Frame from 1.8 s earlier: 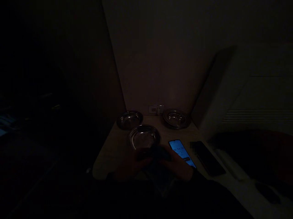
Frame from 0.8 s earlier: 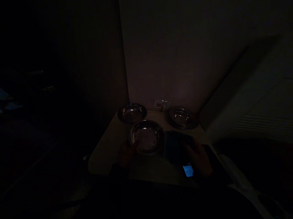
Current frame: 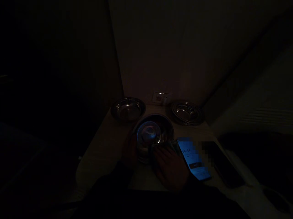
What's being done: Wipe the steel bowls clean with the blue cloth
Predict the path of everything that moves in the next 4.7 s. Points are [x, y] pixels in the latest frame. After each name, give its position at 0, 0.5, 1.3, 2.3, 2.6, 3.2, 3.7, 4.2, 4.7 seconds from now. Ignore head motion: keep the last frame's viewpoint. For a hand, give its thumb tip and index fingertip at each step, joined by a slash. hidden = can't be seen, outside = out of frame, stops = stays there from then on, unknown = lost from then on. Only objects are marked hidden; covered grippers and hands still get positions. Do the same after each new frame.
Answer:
blue cloth: [163, 152] [144, 151] [164, 153] [168, 150] [167, 151] [158, 150] [166, 149] [156, 150] [157, 149]
right hand: [156, 167]/[151, 152] [141, 168]/[136, 148] [156, 170]/[150, 153] [158, 168]/[151, 153] [159, 167]/[151, 154] [157, 168]/[151, 152] [157, 167]/[151, 152] [155, 167]/[148, 151] [152, 166]/[146, 152]

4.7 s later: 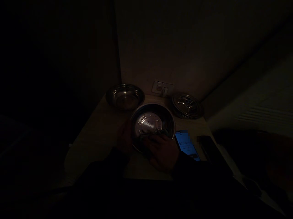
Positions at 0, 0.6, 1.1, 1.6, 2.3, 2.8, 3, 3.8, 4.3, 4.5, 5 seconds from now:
blue cloth: [154, 140] [171, 135] [169, 136] [169, 136] [163, 135] [166, 135] [162, 135] [161, 134] [165, 135] [157, 138] [146, 144]
right hand: [148, 157]/[143, 142] [161, 156]/[157, 142] [160, 157]/[156, 140] [159, 157]/[154, 142] [155, 155]/[150, 141] [155, 154]/[150, 142] [155, 155]/[150, 143] [154, 154]/[150, 143] [154, 155]/[149, 143] [152, 156]/[146, 143] [141, 161]/[135, 138]

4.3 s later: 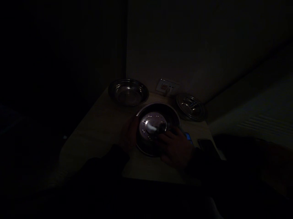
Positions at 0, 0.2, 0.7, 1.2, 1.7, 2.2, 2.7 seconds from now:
blue cloth: [168, 135] [159, 137] [149, 143] [155, 145] [165, 145] [154, 143] [157, 145]
right hand: [156, 155]/[151, 143] [153, 155]/[148, 142] [143, 160]/[138, 136] [145, 157]/[142, 142] [153, 164]/[153, 147] [139, 149]/[138, 137] [143, 151]/[139, 140]

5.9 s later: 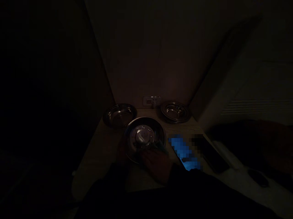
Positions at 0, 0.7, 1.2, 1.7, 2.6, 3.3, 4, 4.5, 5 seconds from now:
blue cloth: [152, 153] [154, 154] [160, 152] [149, 148] [151, 151] [146, 152] [150, 153] [150, 152] [152, 151]
right hand: [145, 163]/[138, 154] [147, 160]/[141, 155] [149, 165]/[147, 154] [136, 163]/[134, 149] [142, 166]/[135, 155] [130, 163]/[129, 148] [145, 169]/[140, 158] [144, 166]/[141, 155] [146, 168]/[141, 157]

